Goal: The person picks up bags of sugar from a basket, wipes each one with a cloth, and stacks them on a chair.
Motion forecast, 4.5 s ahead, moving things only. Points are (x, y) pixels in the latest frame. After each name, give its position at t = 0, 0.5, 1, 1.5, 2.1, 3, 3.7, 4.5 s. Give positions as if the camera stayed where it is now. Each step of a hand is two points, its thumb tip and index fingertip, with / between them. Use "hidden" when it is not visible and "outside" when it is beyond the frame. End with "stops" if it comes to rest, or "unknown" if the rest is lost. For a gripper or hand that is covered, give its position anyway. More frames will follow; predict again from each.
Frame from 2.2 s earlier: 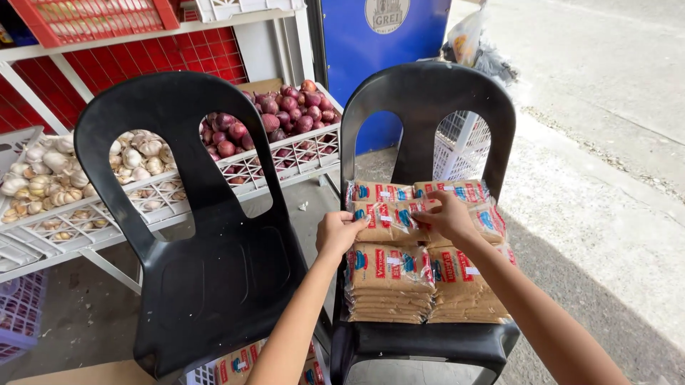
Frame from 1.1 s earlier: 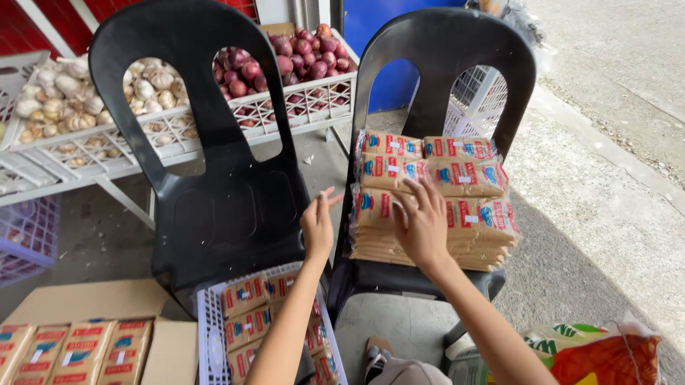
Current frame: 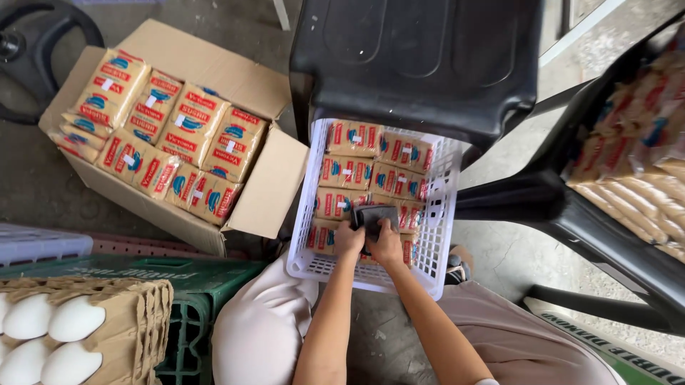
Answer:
dark gray cloth: (375, 220) (378, 211) (379, 214) (376, 224) (387, 206) (409, 226) (412, 311) (420, 332)
bag of brown sugar: (353, 138) (353, 138) (353, 138) (353, 138) (345, 142) (349, 183) (384, 242) (362, 192)
left hand: (363, 225)/(354, 226) (373, 210)/(367, 210) (371, 214)/(361, 216) (358, 203)/(363, 205) (357, 155)/(353, 127) (353, 189)/(345, 172) (345, 232)/(391, 201) (322, 201)/(348, 180)
right hand: (367, 234)/(380, 220) (374, 224)/(382, 215) (394, 214)/(394, 214) (368, 228)/(380, 223) (394, 205)/(393, 202) (414, 224)/(409, 208) (391, 287)/(397, 223) (414, 326)/(419, 284)

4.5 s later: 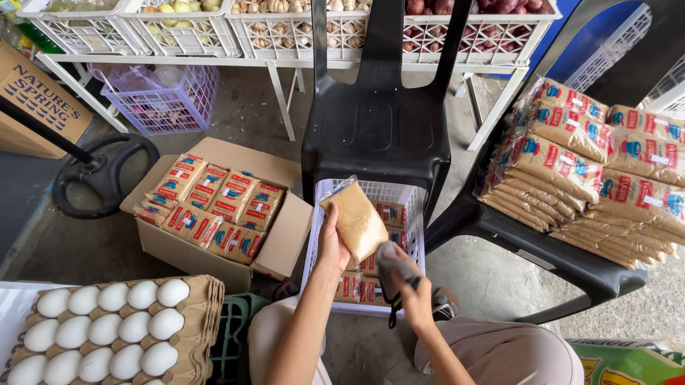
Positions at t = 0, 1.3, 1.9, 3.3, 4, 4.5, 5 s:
dark gray cloth: (394, 272) (405, 202) (361, 230) (371, 261) stops
bag of brown sugar: (355, 220) (371, 238) (359, 236) (394, 231) (441, 242) (440, 251) (521, 230)
left hand: (331, 205)/(345, 203) (337, 222)/(369, 208) (338, 227)/(359, 214) (368, 227)/(374, 204) (428, 241)/(423, 237) (415, 235)/(407, 249) (490, 225)/(489, 222)
right hand: (393, 279)/(392, 253) (409, 213)/(408, 184) (369, 264)/(347, 228) (429, 238)/(416, 229) (448, 249)/(449, 237) (466, 243)/(455, 243) (559, 233)/(542, 223)

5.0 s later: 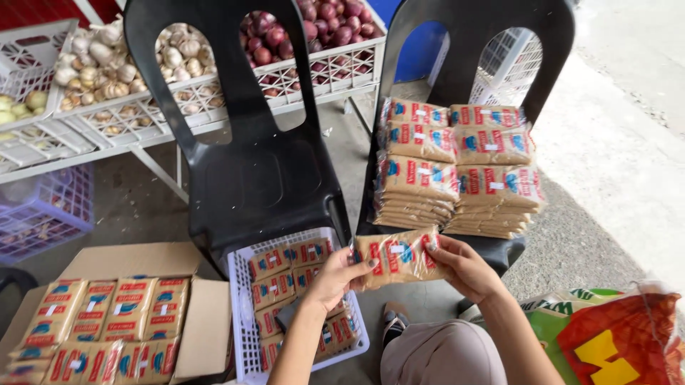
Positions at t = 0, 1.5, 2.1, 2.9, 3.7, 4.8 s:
dark gray cloth: (289, 315) (289, 315) (289, 315) (289, 315) (306, 318) (338, 290)
bag of brown sugar: (398, 258) (429, 88) (427, 89) (409, 126) stops
bag of brown sugar: hidden hidden hidden hidden (332, 305) (323, 295)
left hand: (371, 263)/(373, 255) (407, 103)/(397, 107) (380, 114)/(378, 112) (270, 307)/(272, 309) (288, 319)/(293, 330) (327, 309)/(327, 284)
right hand: (432, 247)/(419, 239) (449, 111)/(448, 83) (457, 126)/(443, 95) (319, 283)/(314, 276) (299, 337)/(302, 320) (333, 293)/(341, 295)

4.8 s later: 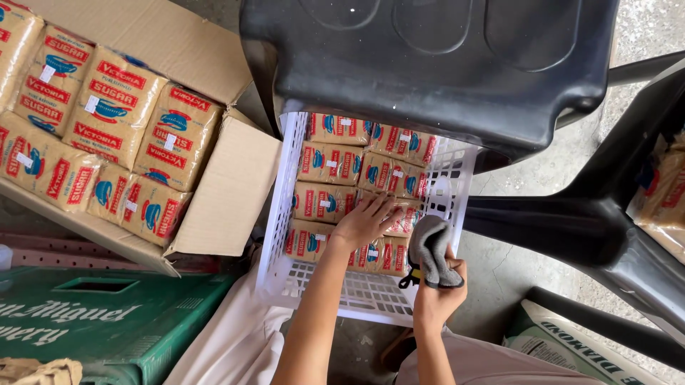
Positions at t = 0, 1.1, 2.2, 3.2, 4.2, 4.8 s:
dark gray cloth: (432, 252) (445, 235) (376, 298) (450, 236) (373, 277) (374, 214)
bag of brown sugar: (390, 216) outside outside outside (312, 374) outside
left hand: (386, 234)/(403, 208) outside/(410, 329) outside/(364, 328) outside/(371, 360) (250, 345)/(300, 297) (334, 367)/outside
right hand: (426, 255)/(437, 265) outside outside/(400, 358) outside outside (445, 372)/(434, 336)

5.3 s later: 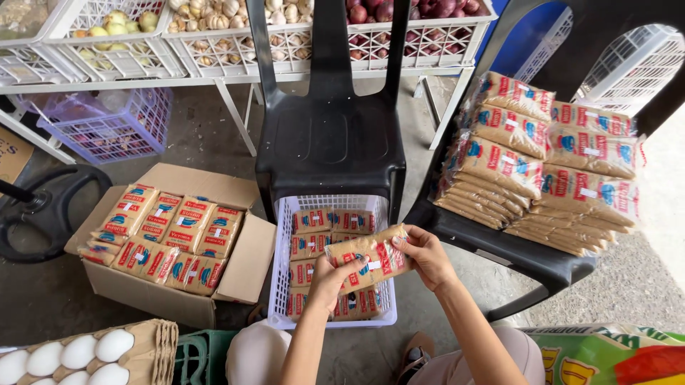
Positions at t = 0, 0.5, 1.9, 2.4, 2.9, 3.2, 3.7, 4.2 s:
bag of brown sugar: (369, 260) (406, 244) (575, 179) (580, 181) (580, 179) (577, 187) stops
left hand: (365, 261)/(360, 253) (385, 222)/(386, 244) (570, 172)/(543, 141) (560, 209)/(575, 158) (567, 210)/(575, 158) (515, 224)/(528, 201) (335, 292)/(326, 281) (338, 272)/(326, 272)
right hand: (397, 239)/(392, 233) (449, 219)/(431, 226) (633, 181)/(656, 170) (631, 181)/(625, 188) (644, 183)/(651, 174) (535, 213)/(541, 196) (371, 283)/(362, 272) (339, 274)/(346, 249)

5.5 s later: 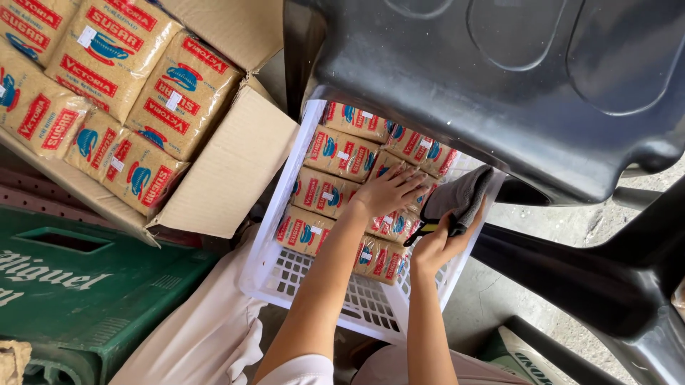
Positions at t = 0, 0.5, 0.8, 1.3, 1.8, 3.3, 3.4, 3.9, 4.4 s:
dark gray cloth: (458, 200) (488, 228) (517, 251) outside outside outside outside outside outside
bag of brown sugar: (400, 180) (403, 190) (396, 216) (425, 342) (386, 348) outside outside (355, 312) (325, 354)
left hand: (407, 206)/(428, 186) (421, 198)/(418, 196) (407, 224)/(399, 207) (414, 379)/(414, 280) (309, 377)/(397, 321) (337, 384)/(421, 367) (349, 360)/(420, 346) (284, 321)/(363, 302) (255, 359)/(321, 321)
right hand: (452, 213)/(482, 197) (481, 241)/(513, 220) (508, 269)/(517, 255) outside outside outside outside outside outside

